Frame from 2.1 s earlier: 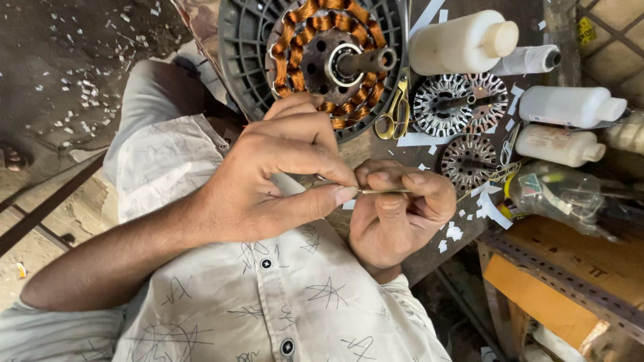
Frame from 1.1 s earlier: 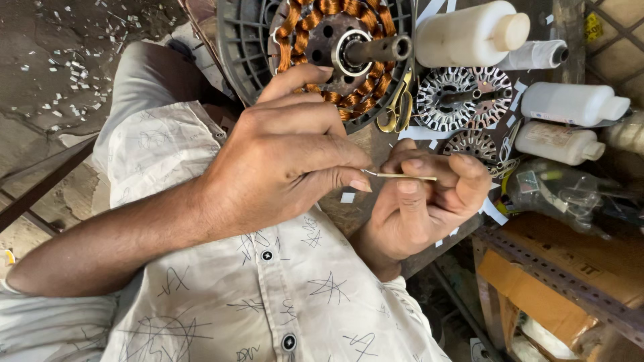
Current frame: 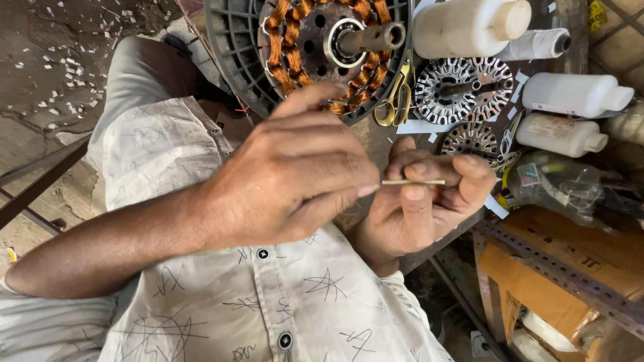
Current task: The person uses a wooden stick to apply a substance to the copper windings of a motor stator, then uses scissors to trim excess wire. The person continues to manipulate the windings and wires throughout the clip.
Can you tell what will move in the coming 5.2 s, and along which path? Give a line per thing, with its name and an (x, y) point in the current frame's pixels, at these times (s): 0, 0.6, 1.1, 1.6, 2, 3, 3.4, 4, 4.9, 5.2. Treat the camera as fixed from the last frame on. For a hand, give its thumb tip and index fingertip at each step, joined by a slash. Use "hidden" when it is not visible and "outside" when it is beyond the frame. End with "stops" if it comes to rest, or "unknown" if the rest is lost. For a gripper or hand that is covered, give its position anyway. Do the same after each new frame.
copper-wound motor stator: (328, 44) (328, 44) (328, 44) (328, 44) (328, 44) (328, 44) (328, 44) (399, 79) (368, 85) (355, 76)
thin cream stick-like sleeve: (414, 182) (416, 180) (412, 171) (395, 157) (369, 151) (347, 129) (362, 131) (367, 134) (351, 121) (350, 115)
left hand: (370, 196)/(374, 182) (356, 173)/(360, 172) (345, 155)/(355, 156) (342, 146)/(352, 141) (325, 137)/(334, 131) (341, 132)/(338, 133) (353, 133)/(358, 128) (357, 129)/(356, 133) (361, 149)/(353, 136) (348, 146)/(348, 120)
right hand: (418, 186)/(461, 166) (421, 183)/(464, 166) (419, 175)/(467, 155) (394, 161)/(442, 141) (428, 178)/(481, 166) (356, 203)/(371, 218) (372, 210)/(399, 219) (425, 193)/(541, 194) (422, 189)/(530, 176) (459, 154)/(477, 144)

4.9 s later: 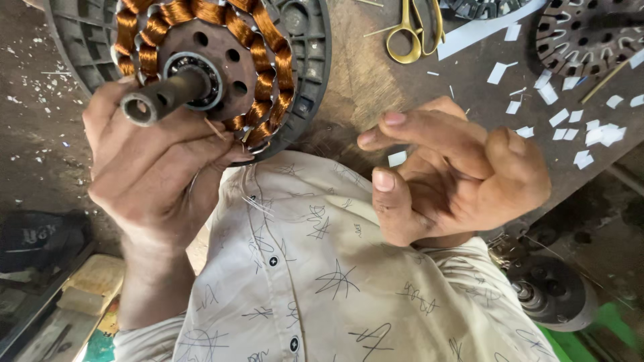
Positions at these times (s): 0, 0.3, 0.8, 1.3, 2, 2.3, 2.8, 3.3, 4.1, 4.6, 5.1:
brass-handled scissors: (413, 20) (413, 20) (413, 20) (413, 20) (413, 20) (413, 20) (413, 20) (413, 20) (413, 20) (413, 20) outside
copper-wound motor stator: (206, 68) (192, 63) (205, 57) (193, 49) (35, 63) stops
thin cream stick-like sleeve: (380, 31) (380, 31) (338, 67) (281, 116) (300, 174) (303, 170) (307, 198) (328, 206) (274, 169) (286, 137) (286, 137)
left hand: (256, 153)/(227, 147) (231, 160)/(202, 135) (228, 162)/(216, 164) (240, 139)/(207, 127) (262, 190)/(258, 206) (232, 164)/(237, 168) (258, 205)/(278, 187) (250, 204)/(262, 191) (220, 151)/(211, 127) (212, 179)/(208, 153) (184, 207)/(179, 187)
right hand: (381, 165)/(520, 126) (450, 72)/(468, 44) (383, 22)/(383, 15) (269, 136)/(277, 128) (304, 193)/(312, 180) (310, 192)/(321, 178) (301, 212)/(306, 200) (295, 218)/(297, 206) (244, 182)/(241, 169) (333, 57)/(331, 34) (362, 8)/outside

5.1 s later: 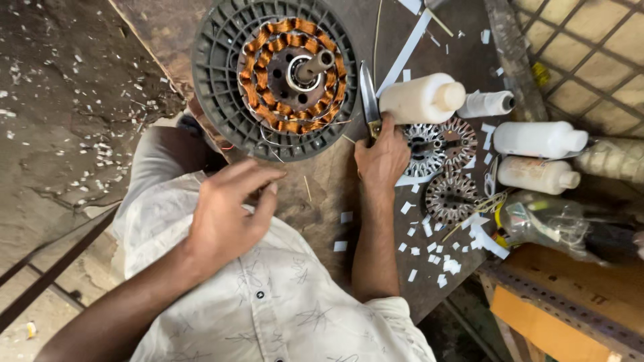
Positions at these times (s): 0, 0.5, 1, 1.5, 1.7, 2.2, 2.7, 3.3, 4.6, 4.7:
brass-handled scissors: (372, 121) (394, 140) (373, 183) (377, 197) (381, 188) (374, 183) (376, 188) (367, 206) (393, 214) (393, 214)
left hand: (271, 187)/(282, 171) (270, 199)/(277, 182) (273, 194)/(277, 185) (273, 198)/(269, 201) (273, 197)/(269, 201) (274, 196)/(276, 194) (270, 195)/(277, 187) (270, 196)/(280, 188) (282, 215)/(293, 208) (284, 215)/(293, 210)
right hand: (371, 138)/(389, 110) (381, 159)/(400, 138) (355, 180)/(372, 174) (330, 179)/(337, 171) (336, 175)/(340, 163) (332, 182)/(336, 170) (332, 185)/(338, 174) (327, 186)/(334, 175) (323, 193)/(331, 190) (318, 188)/(325, 185)

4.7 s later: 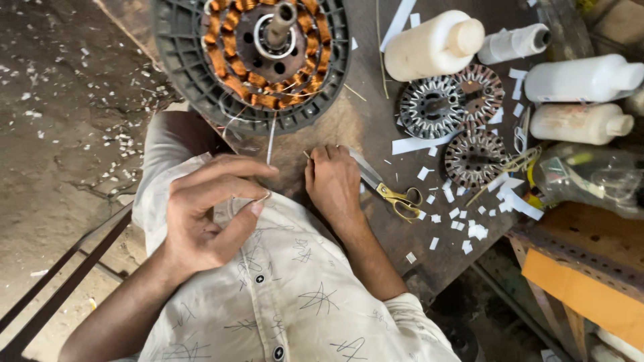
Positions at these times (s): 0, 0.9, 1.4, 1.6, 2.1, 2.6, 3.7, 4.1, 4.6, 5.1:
thin cream stick-like sleeve: (307, 155) (295, 111) (328, 172) (337, 168) (362, 155) (365, 161) (353, 145) (369, 169) (363, 158) (353, 151)
left hand: (254, 204)/(262, 197) (274, 208)/(287, 196) (299, 167)/(303, 158) (302, 174)/(301, 166) (295, 184)/(299, 171) (288, 185)/(291, 170) (270, 149)/(276, 141) (294, 172)/(287, 174) (274, 157)/(281, 152) (266, 157)/(270, 144)
right hand: (308, 162)/(315, 157) (277, 119)/(285, 114) (320, 173)/(331, 169) (364, 177)/(367, 172) (340, 160)/(370, 129) (337, 164)/(368, 135) (325, 146)/(363, 118) (338, 165)/(379, 135) (334, 156)/(374, 130) (321, 152)/(360, 124)

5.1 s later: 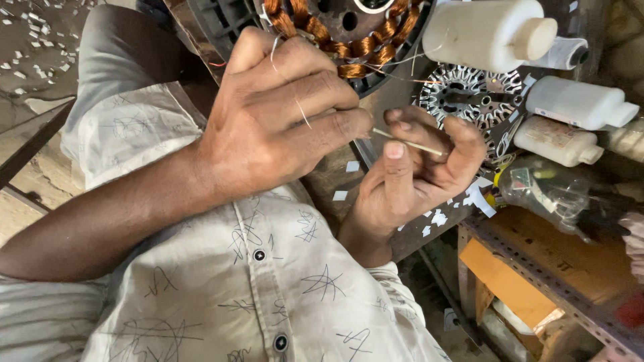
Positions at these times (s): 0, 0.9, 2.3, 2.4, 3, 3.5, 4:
copper-wound motor stator: (342, 25) (342, 25) (342, 25) (342, 25) (374, 5) (344, 47) (344, 47)
thin cream stick-like sleeve: (408, 142) (347, 113) (395, 78) stops
thin cream stick-like sleeve: (401, 65) (401, 65) (401, 65) (401, 65) (410, 71) (450, 147) (449, 159)
left hand: (337, 134)/(354, 121) (358, 165)/(359, 139) (289, 103)/(283, 25) (306, 107)/(325, 71) (378, 147)/(392, 140) (398, 176)/(401, 162) (411, 178)/(412, 168)
right hand: (397, 141)/(453, 122) (339, 196)/(379, 204) (379, 116)/(397, 95) (349, 107)/(367, 102) (403, 73)/(409, 69) (431, 154)/(456, 132) (433, 176)/(467, 146)

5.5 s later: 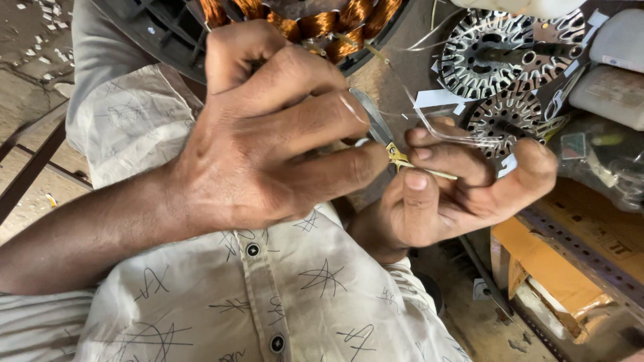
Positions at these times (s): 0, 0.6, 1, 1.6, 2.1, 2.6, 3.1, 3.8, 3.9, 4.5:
thin cream stick-like sleeve: (425, 169) (417, 171) (410, 159) (383, 162) (345, 119) (364, 109) (396, 110) hidden hidden hidden
left hand: (334, 179)/(355, 159) (330, 159)/(342, 150) (303, 145)/(332, 134) (298, 132)/(318, 138) (353, 179)/(362, 174) (365, 146)/(346, 126) (345, 167)/(340, 153) (336, 60)/(354, 54) (328, 59)/(342, 49) outside
right hand: (419, 171)/(511, 158) (403, 170)/(508, 150) (406, 151)/(513, 131) (408, 163)/(519, 155) (360, 205)/(449, 229) (339, 211)/(424, 236) (365, 128)/(465, 72) (449, 160)/(456, 150) (464, 161)/(471, 155) (452, 151)/(464, 144)

